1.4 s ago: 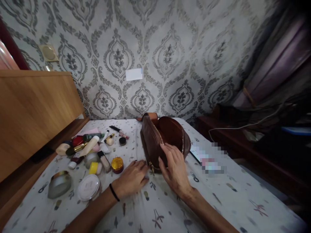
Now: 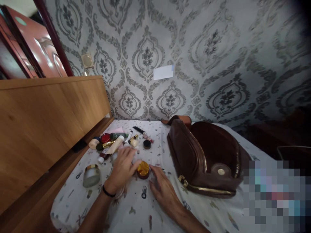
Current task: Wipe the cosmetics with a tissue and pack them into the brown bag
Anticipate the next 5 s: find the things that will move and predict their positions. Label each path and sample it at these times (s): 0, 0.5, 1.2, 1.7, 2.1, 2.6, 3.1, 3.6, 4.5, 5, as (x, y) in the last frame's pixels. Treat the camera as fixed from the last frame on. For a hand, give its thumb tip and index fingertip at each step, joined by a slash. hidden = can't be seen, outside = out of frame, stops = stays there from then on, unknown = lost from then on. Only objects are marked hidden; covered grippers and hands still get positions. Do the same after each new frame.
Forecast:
red jar with rose-gold lid: (105, 138) (105, 138) (105, 138) (113, 127) (113, 126) (114, 126) (113, 126) (113, 125) (152, 172) (154, 173)
frosted jar with gold lid: (91, 175) (91, 175) (91, 175) (91, 175) (91, 175) (91, 175) (91, 175) (91, 175) (94, 175) (96, 164)
cream cosmetic tube: (116, 144) (124, 137) (134, 132) (138, 134) stops
left hand: (138, 160)/(137, 151) (124, 145)/(123, 135) (135, 136)/(135, 130) (118, 121)/(117, 121) unknown
right hand: (154, 182)/(148, 165) (154, 181)/(148, 166) (156, 183)/(148, 166) (154, 180)/(149, 166) (154, 181)/(148, 167) (154, 181)/(149, 167) (154, 181)/(149, 167) (151, 174)/(150, 163) (160, 165)/(158, 166) (162, 165)/(160, 164)

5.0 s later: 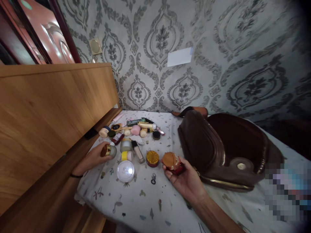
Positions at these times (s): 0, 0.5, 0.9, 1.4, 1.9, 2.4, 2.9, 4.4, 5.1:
white tissue: (138, 140) (138, 140) (138, 140) (137, 146) (137, 154) (136, 163) (114, 147) (126, 154) (130, 146)
frosted jar with gold lid: (109, 151) (106, 140) (103, 141) stops
pink makeup sponge: (136, 130) (136, 130) (136, 130) (135, 124) (134, 119) (136, 120) stops
small jar with yellow lid: (126, 156) (126, 156) (126, 156) (126, 156) (126, 156) (126, 156) (126, 156) (129, 151) (131, 147)
left hand: (112, 155)/(111, 146) (107, 144)/(107, 139) (134, 141)/(135, 138) (141, 135)/(141, 131) (142, 126)/(140, 123) (131, 161)/(138, 159) (110, 148)/(115, 147) (124, 160)/(130, 148) (126, 147)/(132, 140)

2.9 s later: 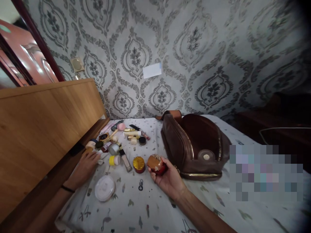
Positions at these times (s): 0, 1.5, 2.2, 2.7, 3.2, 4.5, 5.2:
red jar with rose-gold lid: (156, 164) (157, 164) (156, 165) (157, 164) (157, 166) hidden (144, 168)
white tissue: (101, 160) (114, 165) (117, 156) (101, 175) (139, 167) (156, 170) (143, 160)
small jar with yellow lid: (115, 160) (115, 161) (117, 156) (118, 153) stops
left hand: (96, 162)/(102, 159) (111, 172)/(116, 157) (112, 157)/(118, 150) (102, 180)/(106, 174) (141, 171)/(140, 157) (152, 167)/(158, 158) (140, 154)/(145, 155)
right hand: (158, 157)/(155, 158) (158, 156)/(154, 157) (158, 157)/(154, 157) (158, 157)/(154, 157) (159, 158)/(154, 158) (148, 162)/(149, 157) (140, 174)/(146, 153)

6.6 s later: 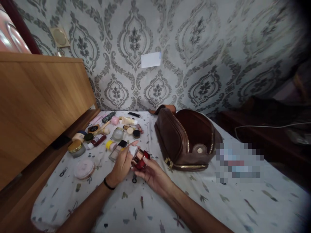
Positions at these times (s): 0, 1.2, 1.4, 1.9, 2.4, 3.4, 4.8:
red jar with rose-gold lid: (141, 159) (140, 165) (144, 162) (142, 165) (142, 161) (146, 154) (143, 163)
white tissue: (133, 151) (136, 153) (140, 158) (139, 154) (138, 152) (129, 153) (138, 158)
left hand: (133, 150)/(139, 142) (132, 152)/(139, 145) (138, 157)/(146, 149) (135, 150)/(144, 149) (137, 153)/(142, 145) (125, 141)/(124, 150) (140, 157)/(140, 153)
right hand: (142, 158)/(136, 154) (144, 157)/(135, 159) (147, 153)/(138, 155) (146, 153)/(136, 160) (142, 162)/(140, 150) (146, 155)/(146, 147) (138, 172)/(143, 148)

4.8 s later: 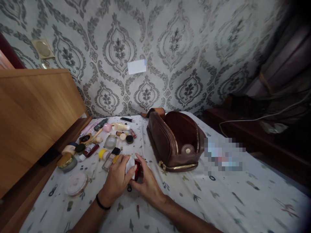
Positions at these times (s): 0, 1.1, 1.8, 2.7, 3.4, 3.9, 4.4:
red jar with rose-gold lid: (137, 170) (135, 171) (140, 166) (137, 159) (142, 159) (145, 154) (144, 160)
white tissue: (130, 166) (129, 166) (132, 161) (125, 157) (134, 157) (141, 160) (135, 159)
left hand: (133, 164)/(132, 160) (131, 161)/(129, 160) (134, 156)/(135, 156) (129, 151)/(131, 154) (135, 160)/(139, 147) (140, 167)/(149, 157) (143, 168)/(138, 150)
right hand: (131, 180)/(135, 154) (133, 183)/(133, 157) (130, 174)/(136, 154) (143, 154)/(136, 158) (142, 159)/(140, 152) (148, 150)/(145, 149) (151, 150)/(142, 153)

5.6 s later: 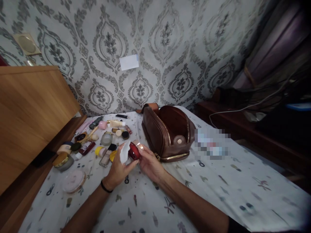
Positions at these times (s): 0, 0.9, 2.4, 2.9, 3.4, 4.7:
red jar with rose-gold lid: (135, 151) (136, 146) (177, 109) (164, 117) (171, 113) hidden
white tissue: (124, 153) (125, 161) hidden hidden (164, 121) (156, 123)
left hand: (135, 158)/(128, 143) (132, 154)/(127, 152) unknown
right hand: (138, 149)/(137, 146) (138, 150)/(138, 141) (182, 109)/(180, 109) (163, 114)/(166, 115) (173, 107)/(171, 109) unknown

